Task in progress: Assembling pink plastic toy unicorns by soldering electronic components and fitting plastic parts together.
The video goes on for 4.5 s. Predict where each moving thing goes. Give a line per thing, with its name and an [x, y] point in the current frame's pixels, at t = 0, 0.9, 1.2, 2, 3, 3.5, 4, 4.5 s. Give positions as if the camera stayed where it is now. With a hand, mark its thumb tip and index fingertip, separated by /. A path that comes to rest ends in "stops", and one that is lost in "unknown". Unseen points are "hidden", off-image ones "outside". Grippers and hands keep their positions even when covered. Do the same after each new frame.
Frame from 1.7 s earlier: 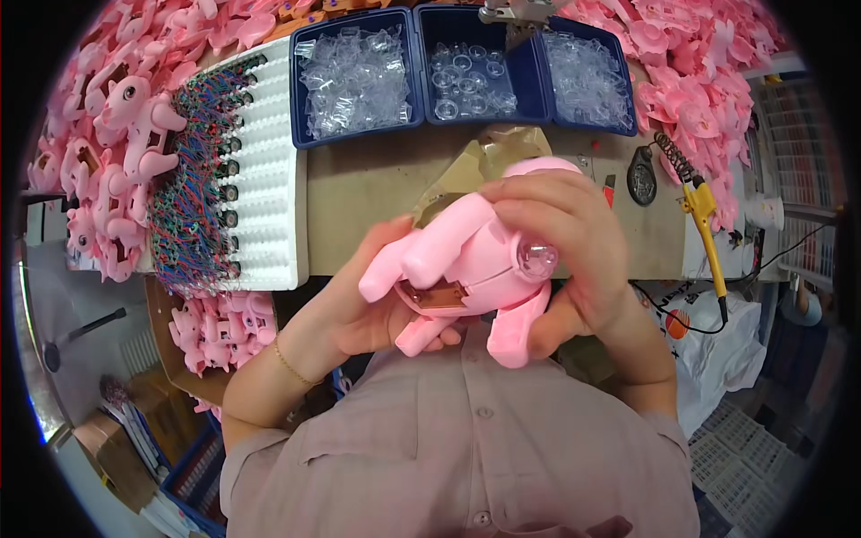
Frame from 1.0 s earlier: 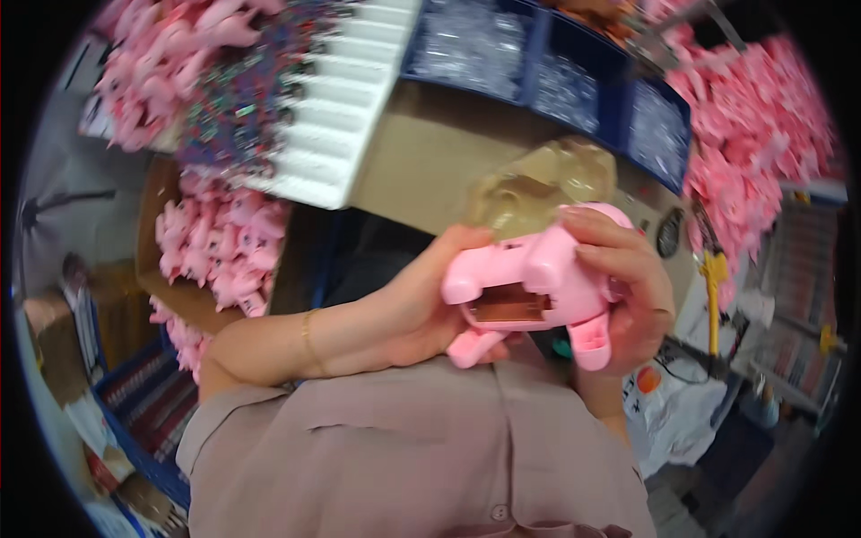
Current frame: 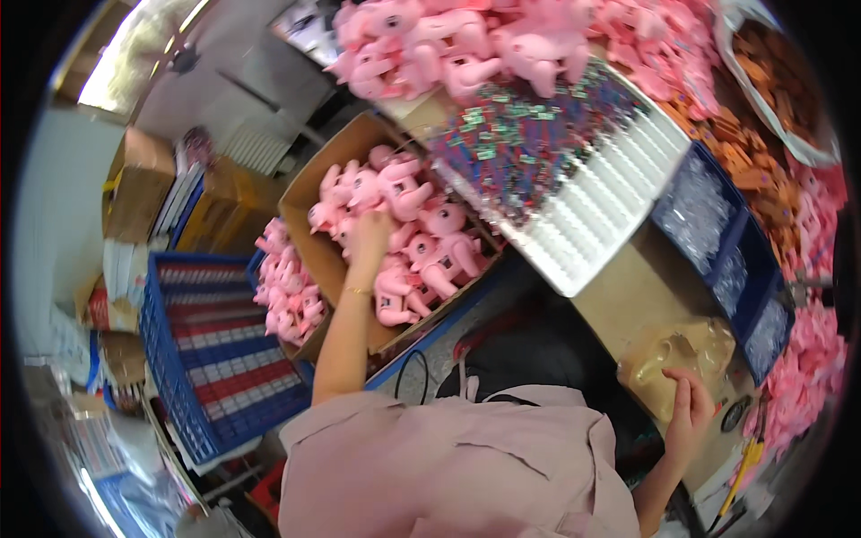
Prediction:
assembled pink toy unicorn: [377, 186] [375, 200] [374, 206] [374, 206] [374, 206] [374, 206] [374, 206] hidden
orange motor gearbox: hidden hidden [718, 153] [659, 351] [703, 354] [700, 385] [694, 373] [686, 370]
left hand: [385, 215]/[379, 218] [568, 300]/[584, 266] [738, 198]/[734, 172] [679, 319]/[685, 339] [715, 337]/[693, 341] [660, 388]/[692, 368] [678, 387]/[698, 354] [530, 169]/[532, 144]
right hand: [686, 379]/[674, 374] [787, 235]/[785, 231] [832, 302]/[835, 301] [678, 394]/[700, 361] [691, 393]/[706, 381] [700, 404]/[723, 376] [703, 386]/[712, 361] [711, 396]/[711, 384]

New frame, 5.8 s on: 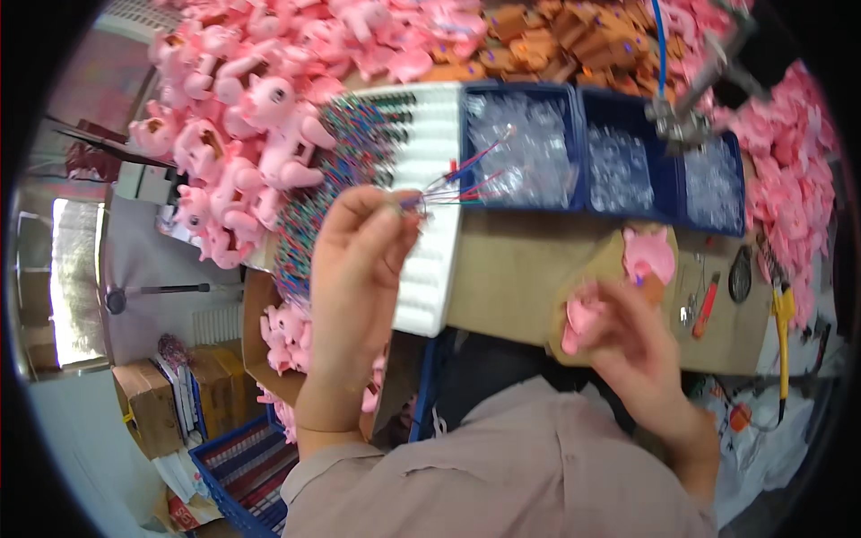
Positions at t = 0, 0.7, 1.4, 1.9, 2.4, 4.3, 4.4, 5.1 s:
colored wire harness with speaker and LEDs: [433, 191] [595, 306] [594, 324] [583, 372] [613, 333] [564, 283] [563, 283] [554, 292]
yellow soldering gun: [783, 309] [783, 309] [783, 309] [783, 309] [783, 309] [781, 310] [780, 310] [696, 285]
left hand: [379, 211]/[378, 190] [562, 331]/[548, 263] [577, 336]/[582, 298] [563, 365]/[582, 354] [589, 338]/[581, 282] [580, 306]/[582, 293] [579, 307]/[581, 293] [579, 326]/[576, 320]
right hand: [598, 348]/[598, 283] [625, 295]/[623, 273] [606, 352]/[610, 337] [590, 376]/[585, 388] [638, 322]/[624, 316] [783, 311]/[793, 287] [780, 311]/[790, 285] [629, 294]/[659, 273]

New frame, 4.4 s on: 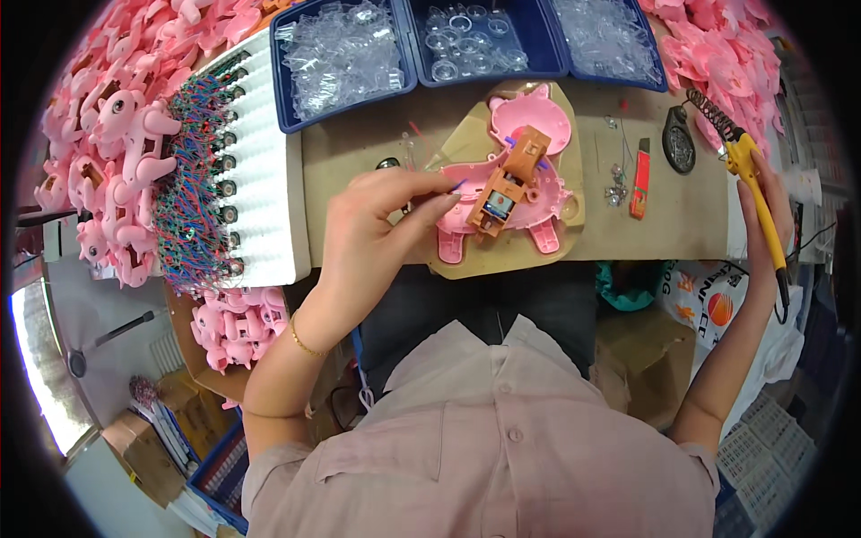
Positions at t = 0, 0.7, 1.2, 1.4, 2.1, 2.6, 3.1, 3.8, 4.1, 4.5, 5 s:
colored wire harness with speaker and LEDs: [417, 179] [410, 193] [412, 198] [417, 202] [419, 203] [417, 201] [416, 200] [456, 212] stops
yellow soldering gun: [747, 168] [602, 126] [709, 180] [732, 203] [612, 329] [598, 322] [622, 329] [643, 301] [631, 304] [627, 302] [648, 299]
left hand: [447, 204]/[448, 187] [456, 228]/[450, 222] [480, 239]/[477, 234] [484, 243]/[474, 244] [487, 231]/[474, 239] [490, 232]/[478, 238] [488, 230]/[479, 233] [491, 220]/[479, 219] [491, 217]/[481, 217] [489, 222]/[485, 217] [489, 223]/[484, 214]
right hand: [745, 183]/[750, 150] [518, 176]/[552, 139] [695, 207]/[715, 161] [747, 245]/[754, 182] [606, 367]/[600, 303] [603, 356]/[582, 296] [622, 366]/[605, 299] [631, 372]/[686, 290] [623, 353]/[673, 275] [638, 354]/[691, 274] [640, 369]/[696, 286]

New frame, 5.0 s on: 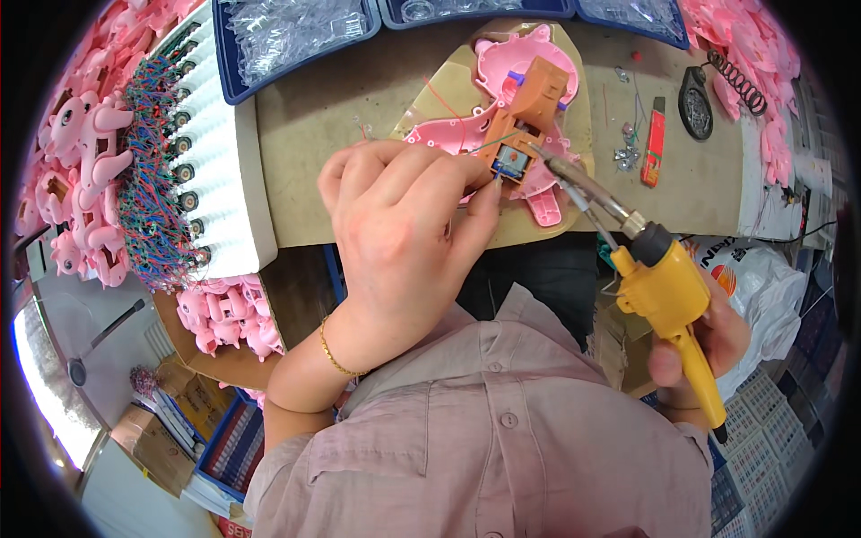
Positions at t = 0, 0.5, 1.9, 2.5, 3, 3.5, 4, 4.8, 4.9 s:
orange motor gearbox: [523, 124] [523, 124] [523, 124] [523, 124] [543, 124] [486, 152] stops
colored wire harness with speaker and LEDs: [444, 175] [428, 175] [446, 172] [452, 173] [441, 188] [429, 204] [470, 180] stops
yellow soldering gun: [663, 285] [708, 273] [626, 302] [664, 289] [750, 242] [721, 224] [677, 276] [637, 296] [635, 295]
left hand: [481, 192]/[475, 182] [437, 184]/[439, 134] [485, 199]/[474, 186] [485, 199]/[473, 176] [487, 110]/[497, 100] [445, 156]/[440, 134] [500, 181]/[489, 181] stops
right hand: [652, 377]/[728, 295] [701, 351]/[744, 275] [649, 344]/[617, 282] [645, 362]/[710, 301] [752, 273]/[760, 238] [729, 267]/[740, 219] [667, 370]/[726, 286] [624, 345]/[610, 270] [617, 348]/[621, 274]

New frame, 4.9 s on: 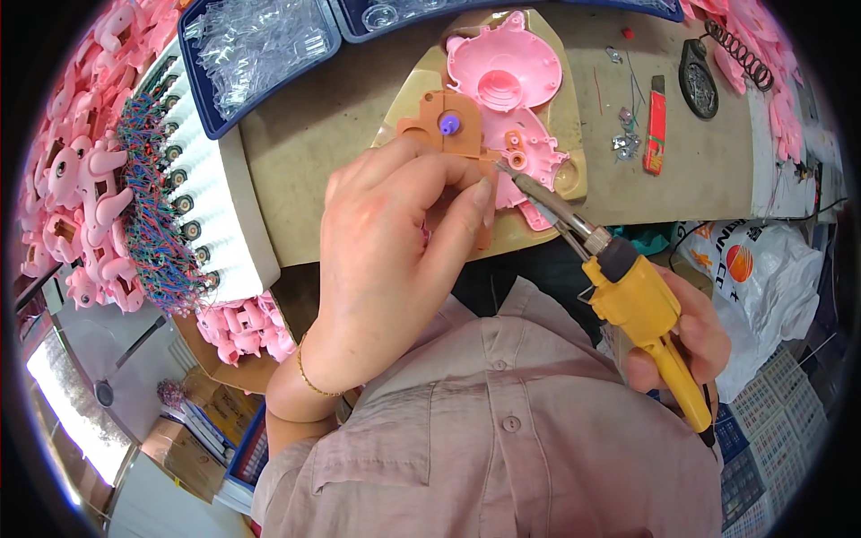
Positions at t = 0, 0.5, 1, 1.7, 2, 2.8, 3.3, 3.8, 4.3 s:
orange motor gearbox: [455, 148] [455, 148] [455, 148] [445, 167] [516, 85] [498, 173] [488, 212] [488, 212] [503, 172]
colored wire harness with speaker and LEDs: [444, 199] [458, 185] [409, 201] [348, 224] [332, 120] [376, 122] [374, 122] hidden hidden
yellow soldering gun: [635, 299] [668, 292] [813, 156] [786, 137] stops
left hand: [477, 194]/[470, 196] [479, 190]/[465, 187] [432, 169]/[418, 162] [369, 234]/[351, 223] [326, 152]/[329, 115] [391, 204]/[377, 202] [403, 227]/[394, 184] [402, 242]/[393, 185] [429, 122]/[412, 114]
right hand: [619, 353]/[620, 276] [634, 352]/[690, 281] unknown

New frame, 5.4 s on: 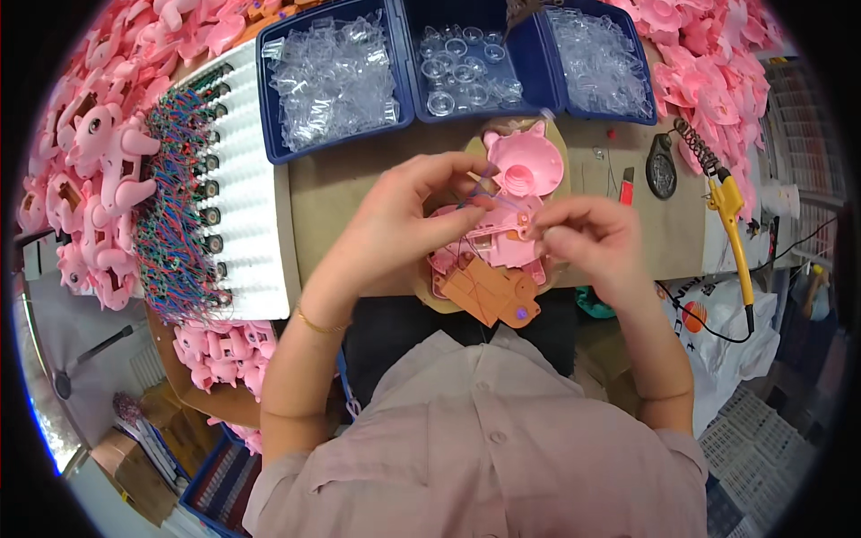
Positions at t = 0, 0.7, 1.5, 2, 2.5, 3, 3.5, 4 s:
orange motor gearbox: [492, 292] [492, 292] [492, 292] [492, 292] [492, 292] [491, 292] [487, 239] [489, 235]
colored wire harness with speaker and LEDs: [482, 199] [489, 187] [485, 190] [481, 188] [488, 174] [485, 144] [440, 179] [440, 179]
left hand: [471, 202]/[482, 172] [476, 195]/[468, 186] [475, 205]/[464, 195] [477, 202]/[461, 193] [481, 193]/[467, 184] [476, 167]/[462, 162] [430, 276]/[435, 245] [434, 276]/[442, 235]
right hand: [546, 243]/[537, 223] [493, 233]/[494, 223] [498, 236]/[495, 220] [500, 227]/[496, 217] [502, 230]/[493, 217] [506, 321]/[513, 257] [522, 264]/[492, 205] [534, 262]/[528, 197]

